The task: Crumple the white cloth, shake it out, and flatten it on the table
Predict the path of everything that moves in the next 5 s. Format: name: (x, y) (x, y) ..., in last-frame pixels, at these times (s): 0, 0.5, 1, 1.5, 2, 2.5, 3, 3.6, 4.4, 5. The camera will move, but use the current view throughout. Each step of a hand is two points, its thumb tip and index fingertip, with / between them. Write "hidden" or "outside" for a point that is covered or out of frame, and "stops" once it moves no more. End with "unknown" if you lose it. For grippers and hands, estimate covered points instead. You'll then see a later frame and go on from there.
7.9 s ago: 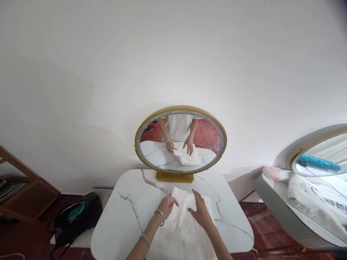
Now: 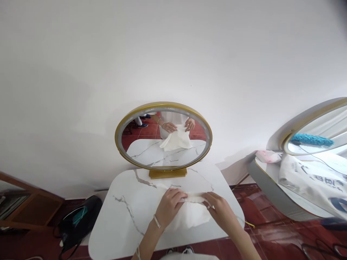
white cloth: (190, 212) (198, 214) (207, 233) (201, 210) (203, 206) (202, 191) (213, 200) (211, 192) (217, 212) (203, 199)
left hand: (185, 198)/(188, 199) (170, 208)/(168, 214) (153, 215)/(151, 221) (182, 185)/(183, 178) (189, 182)/(185, 172) (195, 168)/(191, 165) (206, 180)/(207, 172) (202, 174)/(203, 167) (215, 223)/(212, 208) (193, 182)/(191, 173)
right hand: (206, 201)/(199, 201) (230, 197)/(227, 198) (273, 244)/(266, 236) (215, 183)/(214, 177) (201, 185)/(196, 177) (197, 173)/(195, 165) (209, 181)/(207, 172) (209, 179)/(206, 170) (222, 222)/(224, 206) (203, 193)/(203, 181)

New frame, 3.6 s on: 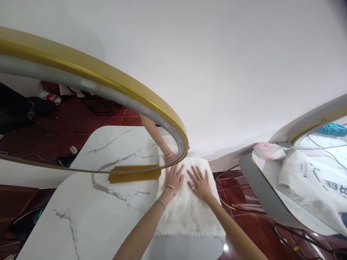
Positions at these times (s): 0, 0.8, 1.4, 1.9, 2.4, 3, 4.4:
white cloth: (189, 200) (192, 227) (176, 213) (154, 217) (116, 220) (92, 209) (99, 216)
left hand: (181, 175)/(184, 165) (187, 240)/(186, 222) (166, 189)/(165, 177) (151, 197)/(148, 185) (114, 198)/(111, 187) (93, 180)/(91, 172) (100, 192)/(99, 182)
right hand: (189, 182)/(187, 171) (197, 239)/(202, 222) (179, 201)/(180, 186) (163, 195)/(167, 182) (126, 198)/(129, 184) (95, 186)/(103, 172) (101, 210)/(101, 195)

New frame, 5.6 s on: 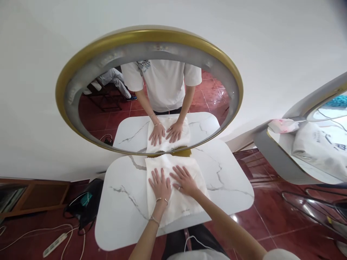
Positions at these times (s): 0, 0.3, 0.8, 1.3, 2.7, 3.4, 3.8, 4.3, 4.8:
white cloth: (176, 188) (189, 205) (207, 184) (213, 196) (198, 231) (169, 200) (146, 242) outside (171, 214)
left hand: (166, 179)/(162, 170) (178, 201)/(175, 188) (196, 175)/(192, 165) (194, 167)/(193, 161) (141, 221)/(151, 218) (118, 240)/(144, 239) outside outside outside
right hand: (174, 185)/(170, 174) (188, 207)/(182, 195) (204, 180)/(200, 170) (215, 194)/(213, 183) (242, 208)/(238, 203) (198, 186)/(198, 186) (169, 221)/(169, 215) (195, 259)/(195, 243) (221, 196)/(223, 197)

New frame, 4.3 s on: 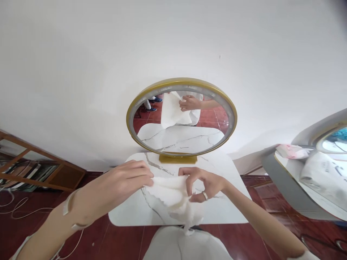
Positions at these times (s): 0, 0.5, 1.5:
white cloth: (176, 198) (179, 180) (183, 177)
left hand: (145, 180)/(155, 190) (140, 172)/(151, 182) (150, 156)/(154, 158)
right hand: (191, 206)/(193, 200) (216, 187)/(218, 189) (228, 167)/(225, 168)

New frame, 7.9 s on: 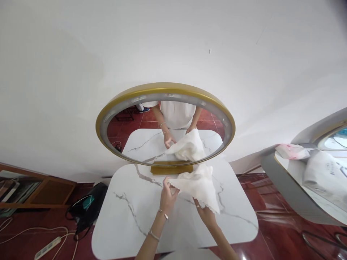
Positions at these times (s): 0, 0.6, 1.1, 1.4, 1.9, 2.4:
white cloth: (198, 186) (203, 187) (200, 248) (200, 219) (208, 212) (213, 200)
left hand: (179, 187)/(174, 177) (173, 185)/(176, 185) (167, 207)/(167, 207) (180, 182)/(184, 181) (181, 181)/(181, 178) (198, 181)/(196, 171)

